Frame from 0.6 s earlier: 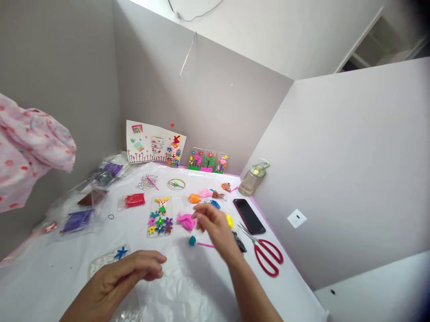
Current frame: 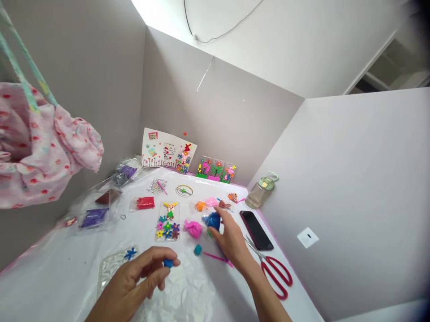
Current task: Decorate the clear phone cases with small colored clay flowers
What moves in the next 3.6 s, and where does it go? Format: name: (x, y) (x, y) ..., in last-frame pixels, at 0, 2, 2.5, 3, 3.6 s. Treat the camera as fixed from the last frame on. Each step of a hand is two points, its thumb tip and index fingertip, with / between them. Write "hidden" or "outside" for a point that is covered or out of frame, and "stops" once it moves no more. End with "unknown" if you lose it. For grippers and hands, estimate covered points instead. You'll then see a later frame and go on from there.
bag of blue clay: (213, 221) (174, 318) (195, 263) stops
bag of yellow clay: (235, 234) (235, 234) (233, 235) (197, 259) (181, 295)
right hand: (212, 228)/(213, 209) outside/(169, 292) (233, 227)/(241, 221) (205, 266)/(195, 244) (187, 302)/(175, 277)

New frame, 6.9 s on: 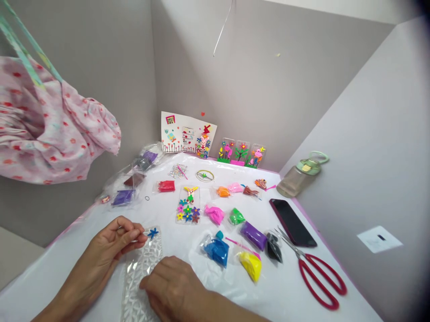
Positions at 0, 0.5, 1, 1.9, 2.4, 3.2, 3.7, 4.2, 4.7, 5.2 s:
tiny yellow clay ball: hidden hidden hidden (142, 228) (139, 230) hidden hidden hidden hidden (153, 232)
left hand: (143, 230)/(130, 236) (141, 229)/(144, 231) (142, 231)/(141, 230) (144, 227)/(147, 228) (143, 226)/(141, 236) (146, 228)/(145, 224) (152, 229)/(155, 227) (153, 230)/(155, 232) (154, 230)/(155, 231) (149, 230)/(151, 229)

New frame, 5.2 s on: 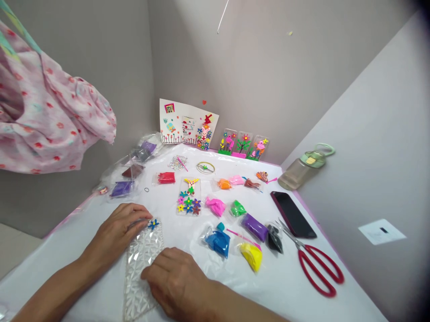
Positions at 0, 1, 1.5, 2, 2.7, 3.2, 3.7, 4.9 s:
blue clay flower: (153, 224) (192, 211) (194, 220) (195, 219) (194, 216) (194, 213) (192, 213) (192, 220)
tiny yellow clay ball: (153, 224) (179, 222) (194, 220) (194, 219) (194, 216) (194, 214) (192, 215) (192, 221)
left hand: (149, 221)/(151, 220) (187, 213)/(191, 213) (191, 212)/(193, 211) (193, 217)/(193, 220) (191, 211)/(191, 211) (190, 216)/(189, 218) (190, 217)/(189, 217) (190, 218)/(190, 214)
right hand: (151, 283)/(149, 288) (203, 213)/(204, 210) (196, 218)/(198, 214) (194, 218)/(196, 212) (197, 214)/(197, 216) (195, 215)/(197, 215) (191, 221)/(194, 218) (195, 217)/(195, 216)

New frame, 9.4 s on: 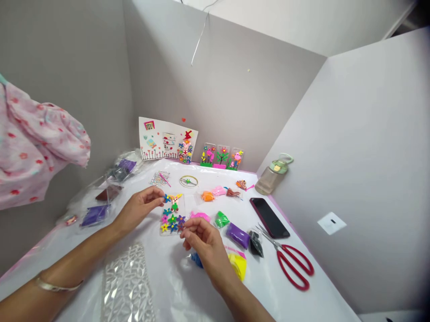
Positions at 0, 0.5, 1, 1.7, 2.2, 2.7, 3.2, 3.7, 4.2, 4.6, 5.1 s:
left hand: (167, 197)/(164, 197) (171, 202)/(168, 202) (169, 202)/(167, 203) (170, 202)/(167, 204) (169, 202)/(168, 201) (168, 201)/(165, 202) (170, 203)/(168, 204) (170, 203)/(168, 203) (168, 204)/(166, 204) (163, 204)/(168, 206) (164, 206)/(174, 207)
right hand: (182, 232)/(182, 227) (182, 235)/(181, 231) (182, 236)/(181, 232) (181, 236)/(181, 233) (181, 236)/(181, 234) stops

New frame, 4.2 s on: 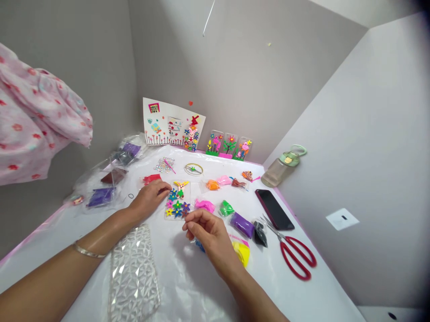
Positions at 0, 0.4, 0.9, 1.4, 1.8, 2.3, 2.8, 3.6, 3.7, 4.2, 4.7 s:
pink sculpting tool: (238, 239) (238, 239) (238, 239) (238, 239) (238, 239) (238, 239) (207, 196) (183, 162) (187, 164) (182, 178) (182, 179)
left hand: (173, 191)/(171, 190) (168, 190)/(173, 192) (169, 192)/(178, 194) (169, 191)/(173, 193) (169, 193)/(176, 194) (164, 180)/(159, 192) (163, 169)/(161, 170) (168, 185)/(173, 187) (167, 186)/(173, 187) (168, 190)/(172, 192) (167, 189)/(172, 192)
right hand: (187, 223)/(185, 223) (186, 224)/(186, 223) (187, 225)/(185, 223) (186, 224)/(185, 223) (185, 224)/(185, 224) (238, 191)/(235, 213) (226, 234)/(223, 236) (194, 158)/(190, 170) (194, 164)/(193, 175) (189, 180)/(186, 185) (187, 181)/(184, 186)

